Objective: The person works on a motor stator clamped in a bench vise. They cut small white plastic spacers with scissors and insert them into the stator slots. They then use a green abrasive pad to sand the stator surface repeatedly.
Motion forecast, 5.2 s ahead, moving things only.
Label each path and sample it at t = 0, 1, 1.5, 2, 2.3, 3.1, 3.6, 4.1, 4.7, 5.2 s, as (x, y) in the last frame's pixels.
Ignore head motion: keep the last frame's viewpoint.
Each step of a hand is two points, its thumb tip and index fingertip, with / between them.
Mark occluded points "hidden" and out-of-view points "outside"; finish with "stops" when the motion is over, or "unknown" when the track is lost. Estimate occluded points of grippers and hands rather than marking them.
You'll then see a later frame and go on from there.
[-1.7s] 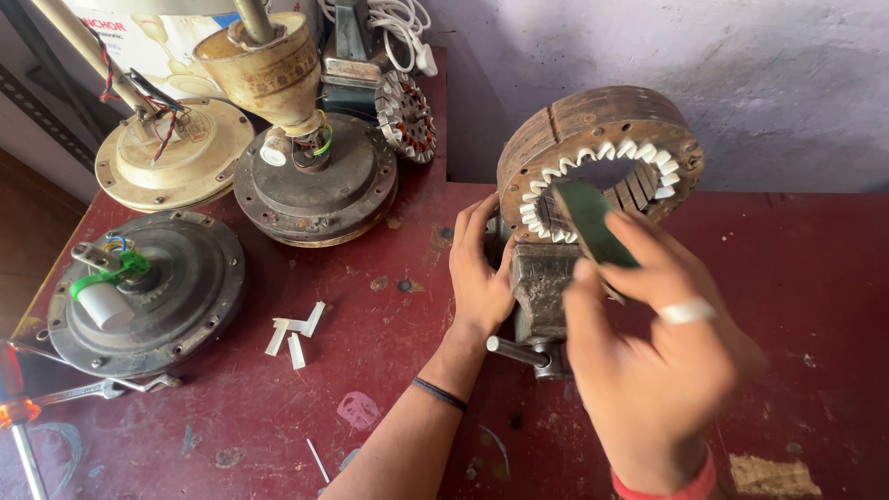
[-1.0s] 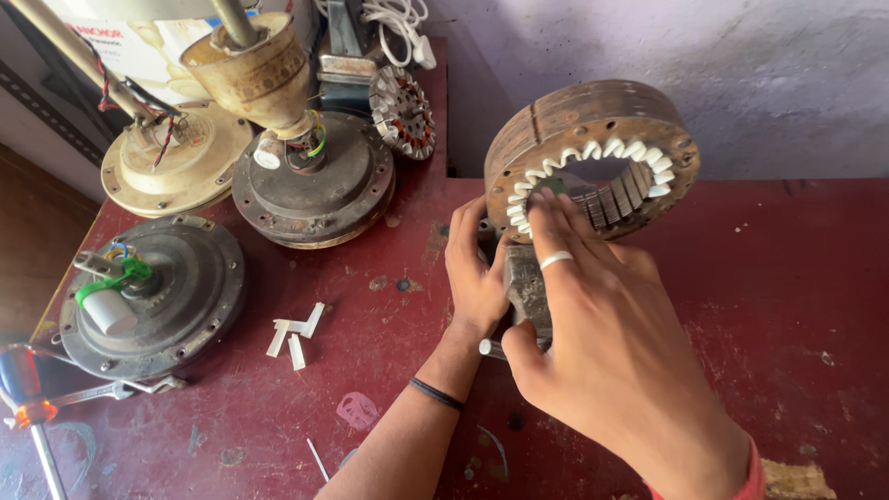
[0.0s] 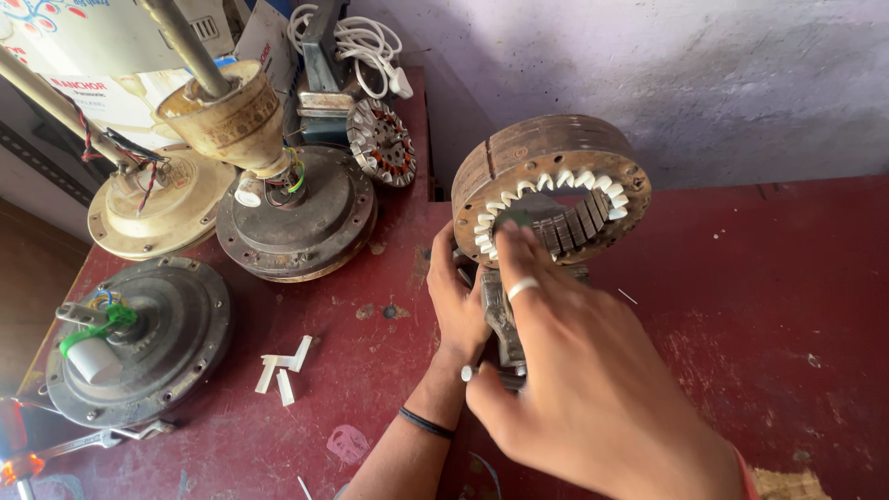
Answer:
green and brown abrasive pad: (515, 229) (518, 238) (517, 246) (518, 291) (518, 282) (516, 262) (514, 232) (503, 264) (516, 232) (526, 230)
right hand: (489, 347)/(521, 218) (504, 344)/(515, 230) (513, 365)/(529, 249) (478, 332)/(489, 211) (508, 344)/(509, 235) (494, 319)/(497, 248) (536, 333)/(533, 237) (518, 349)/(501, 240) (564, 246)/(489, 136) (588, 302)/(492, 200)

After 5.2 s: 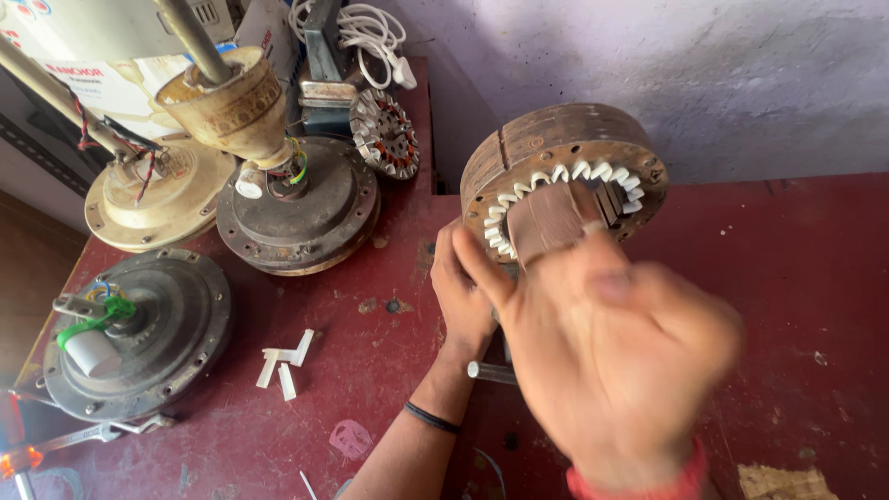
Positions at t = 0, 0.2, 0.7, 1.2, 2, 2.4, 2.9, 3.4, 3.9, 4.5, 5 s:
green and brown abrasive pad: (545, 224) (543, 217) (538, 224) (511, 229) (533, 236) (531, 221) (521, 218) (524, 216) (512, 230) (528, 291) (529, 275)
left hand: (490, 242)/(476, 220) (499, 247)/(474, 217) stops
right hand: (612, 300)/(507, 193) (619, 218)/(524, 177) (573, 325)/(542, 244) (511, 338)/(528, 223) (502, 364)/(535, 233) (512, 340)/(547, 230) (499, 339)/(534, 216) (505, 338)/(533, 227) (504, 324)/(521, 246) (467, 330)/(501, 208) (469, 305)/(479, 210)

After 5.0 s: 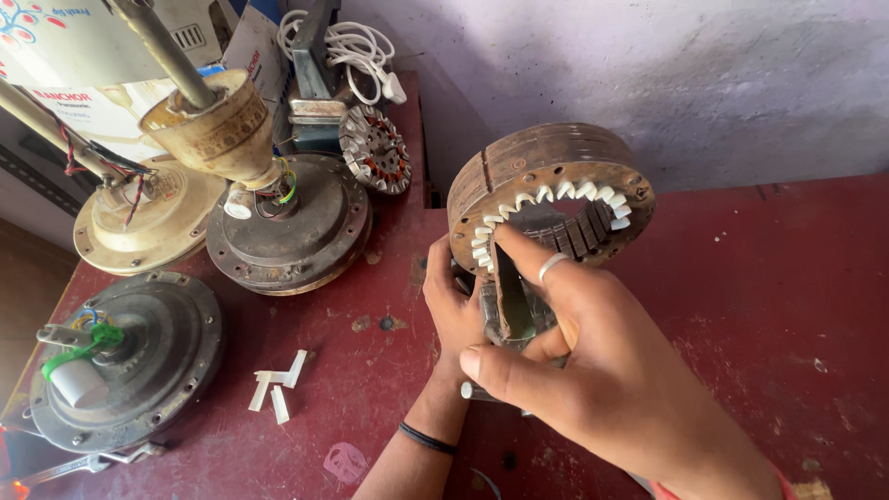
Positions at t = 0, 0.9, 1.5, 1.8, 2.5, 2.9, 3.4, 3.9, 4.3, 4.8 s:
green and brown abrasive pad: (514, 292) (527, 242) (552, 249) (503, 290) (511, 261) (514, 254) (517, 248) (525, 262) (529, 225) (549, 223)
right hand: (453, 325)/(465, 225) (567, 306)/(576, 342) (605, 306)/(559, 261) (472, 388)/(467, 247) (521, 345)/(539, 239) (514, 350)/(537, 228) (513, 353)/(546, 240) (543, 326)/(551, 252) (538, 351)/(540, 251) (577, 352)/(558, 246)

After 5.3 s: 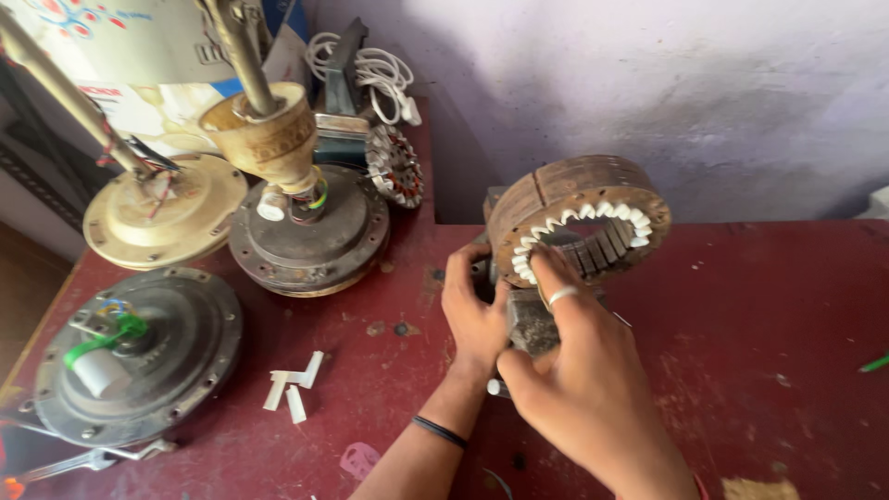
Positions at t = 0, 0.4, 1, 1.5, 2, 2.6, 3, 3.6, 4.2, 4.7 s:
green and brown abrasive pad: (542, 275) (562, 213) (577, 246) (586, 245) (582, 246) (553, 244) (584, 255) (584, 239) (604, 237) (597, 228)
right hand: (518, 333)/(545, 248) (640, 275)/(605, 224) (680, 272)/(614, 232) (702, 237)/(607, 211) (676, 269)/(615, 235) (548, 343)/(563, 258) (524, 343)/(545, 252) (611, 351)/(592, 262) (635, 336)/(608, 244) (618, 330)/(596, 242)

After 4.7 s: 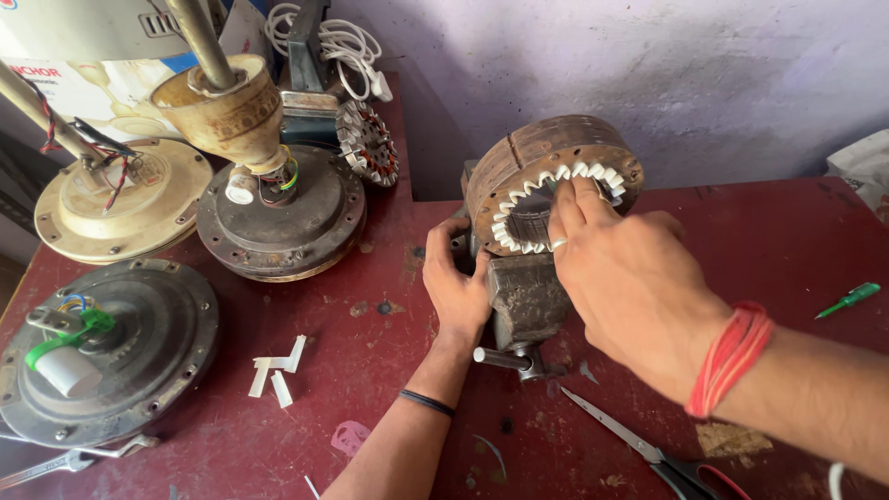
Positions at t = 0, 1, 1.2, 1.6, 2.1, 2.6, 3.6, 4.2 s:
green and brown abrasive pad: (575, 192) (521, 245) (527, 265) (528, 265) (520, 233) (528, 263) (544, 211) (517, 235)
right hand: (600, 291)/(575, 206) (492, 302)/(519, 221) (489, 302)/(514, 198) (498, 314)/(512, 208) (477, 274)/(501, 228) (513, 313)/(510, 230) (626, 227)/(570, 180) (486, 271)/(496, 232)

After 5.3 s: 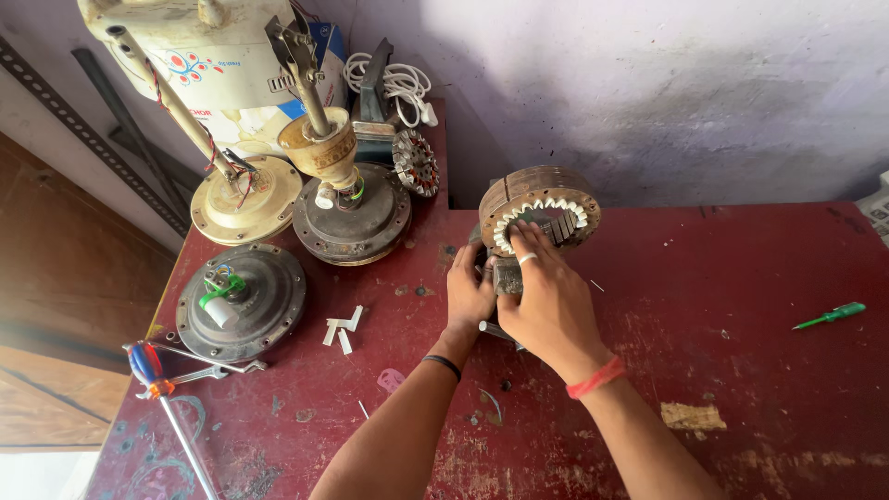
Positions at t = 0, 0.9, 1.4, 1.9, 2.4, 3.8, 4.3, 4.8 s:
green and brown abrasive pad: (517, 231) (523, 224) (516, 221) (526, 226) (514, 226) (524, 224) (560, 223) (564, 232)
left hand: (494, 257)/(485, 241) (489, 259)/(482, 243) (485, 264)/(481, 249) (483, 267)/(481, 251) (484, 267)/(484, 256) (578, 292)/(534, 217) (609, 281)/(550, 208) (598, 274)/(547, 214)
right hand: (513, 289)/(518, 229) (513, 289)/(517, 229) (518, 286)/(520, 229) (522, 291)/(522, 225) (515, 287)/(523, 225) (649, 303)/(650, 294) (627, 296)/(637, 302) (621, 282)/(632, 286)

